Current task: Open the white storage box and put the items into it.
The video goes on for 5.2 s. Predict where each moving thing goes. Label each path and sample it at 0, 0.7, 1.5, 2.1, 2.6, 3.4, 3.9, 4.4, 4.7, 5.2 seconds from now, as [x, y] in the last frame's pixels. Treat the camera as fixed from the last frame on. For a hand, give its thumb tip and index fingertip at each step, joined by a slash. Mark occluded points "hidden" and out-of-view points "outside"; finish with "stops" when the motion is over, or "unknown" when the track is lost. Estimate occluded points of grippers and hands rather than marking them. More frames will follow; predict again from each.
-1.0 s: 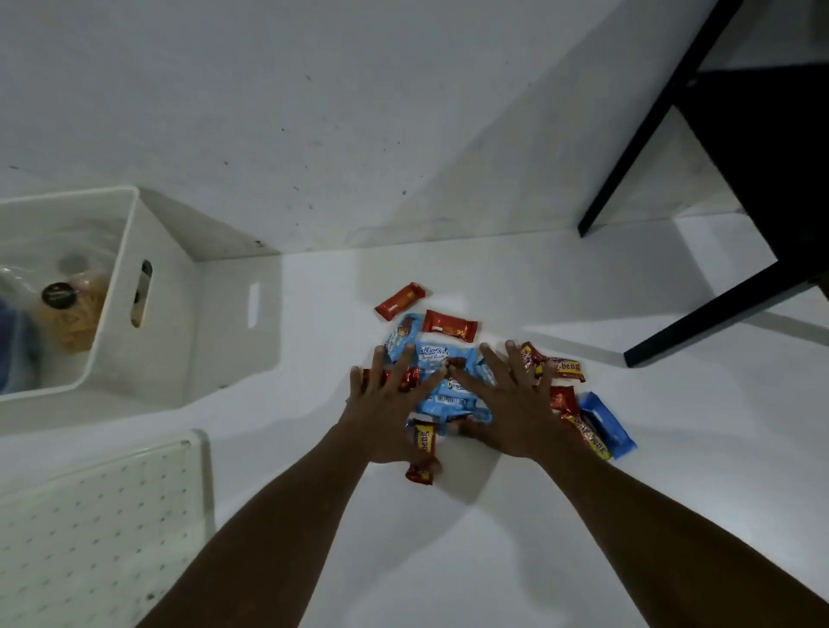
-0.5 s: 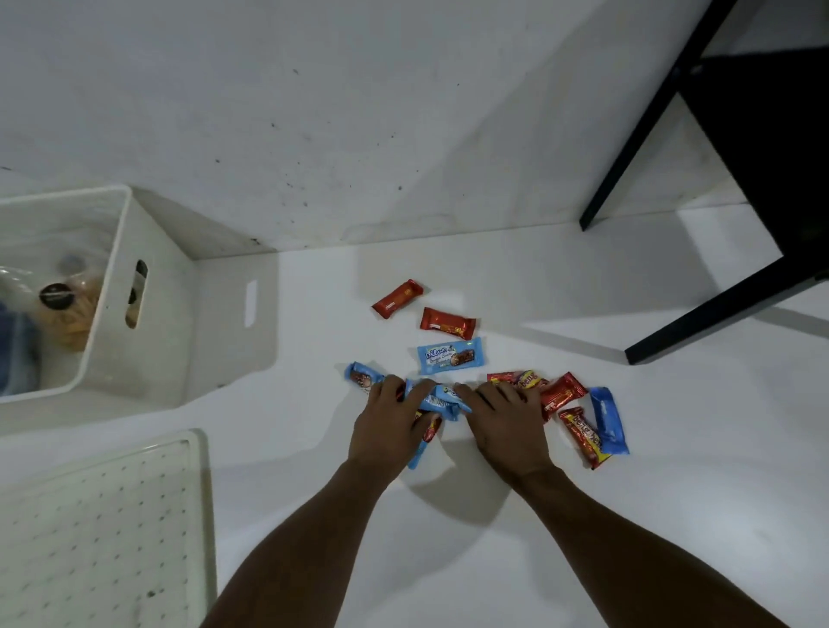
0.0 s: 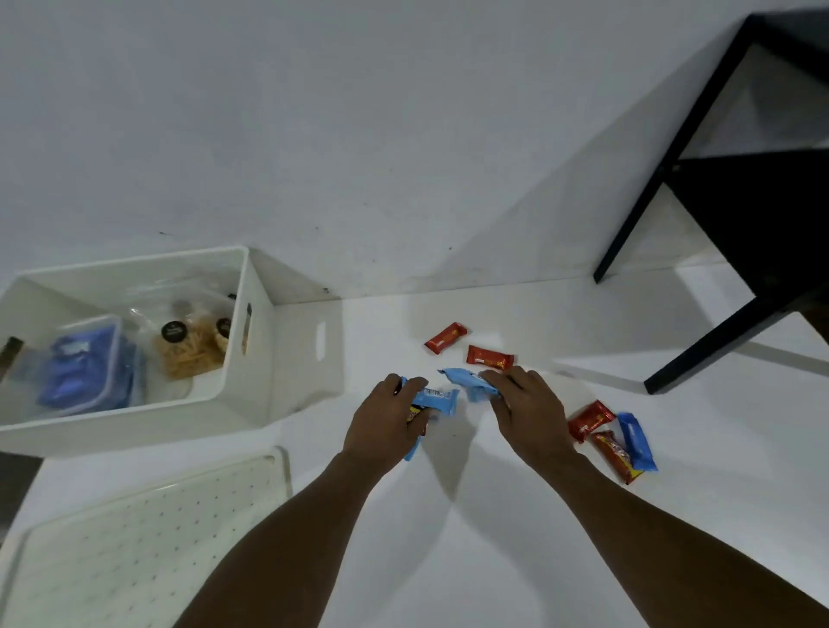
bunch of mostly light blue snack packets: [421, 407] [89, 378] [181, 381] [181, 381] [181, 381] [181, 381] [181, 381] [181, 381] [181, 381] hidden
small bunch of light blue snack packets: [471, 383] [126, 347] hidden hidden hidden hidden hidden hidden hidden hidden
bunch of red and light blue snack packets: [474, 355] [474, 355] [474, 355] [474, 355] [474, 355] [447, 382] [430, 415] [326, 332] [113, 305] [128, 386]
bunch of red, yellow and dark blue snack packets: [615, 439] [615, 439] [615, 439] [615, 439] [574, 412] [590, 425] [513, 430] [402, 349] [197, 301] [154, 357]
left hand: [427, 408]/[422, 381] [92, 374]/[89, 358] [173, 343]/[182, 339] [439, 460]/[406, 395] [489, 415]/[460, 338] [455, 404]/[451, 384] [440, 437]/[430, 414] [343, 341]/[327, 333] [128, 311]/[120, 331] [148, 356]/[141, 365]
right hand: [498, 398]/[491, 374] [152, 355]/[154, 361] [207, 343]/[202, 344] [549, 433]/[598, 401] [499, 406]/[522, 359] [576, 430]/[578, 413] [512, 441]/[498, 422] [400, 350]/[384, 326] [191, 302]/[170, 276] [135, 320]/[137, 318]

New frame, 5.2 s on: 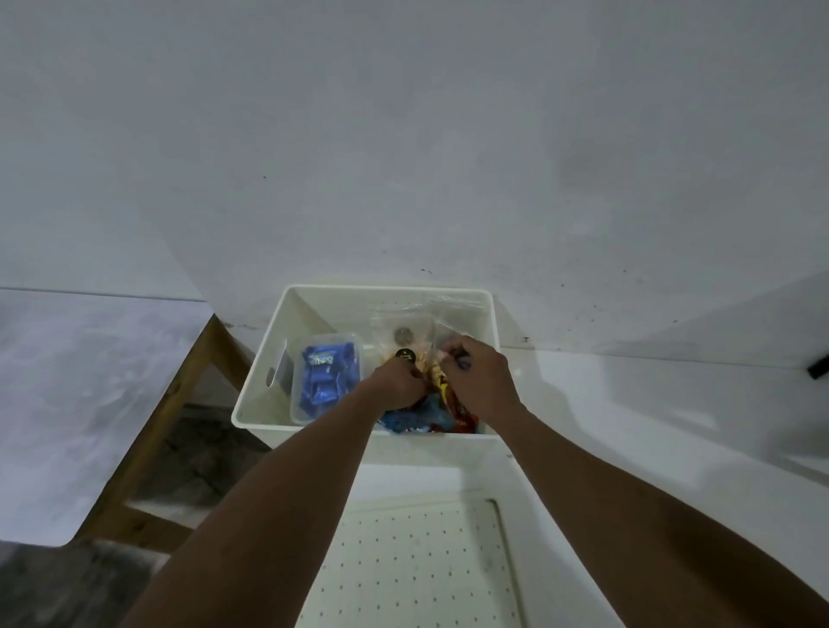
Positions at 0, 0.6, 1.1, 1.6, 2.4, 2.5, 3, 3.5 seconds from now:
bunch of red, yellow and dark blue snack packets: [452, 392] [447, 423] hidden hidden hidden hidden hidden hidden
white perforated box lid: [408, 570] [408, 570] [394, 610] [388, 626] [384, 387] [385, 372] [387, 361] [375, 359]
left hand: [426, 388]/[421, 395] [369, 427]/[369, 441] outside outside [291, 432]/[245, 403] [299, 408]/[256, 384] [309, 381]/[277, 363] [388, 446]/[358, 398]
right hand: [444, 356]/[440, 353] [456, 459]/[449, 454] outside outside [479, 417]/[503, 397] [475, 399]/[498, 381] [464, 377]/[479, 359] [457, 433]/[462, 404]

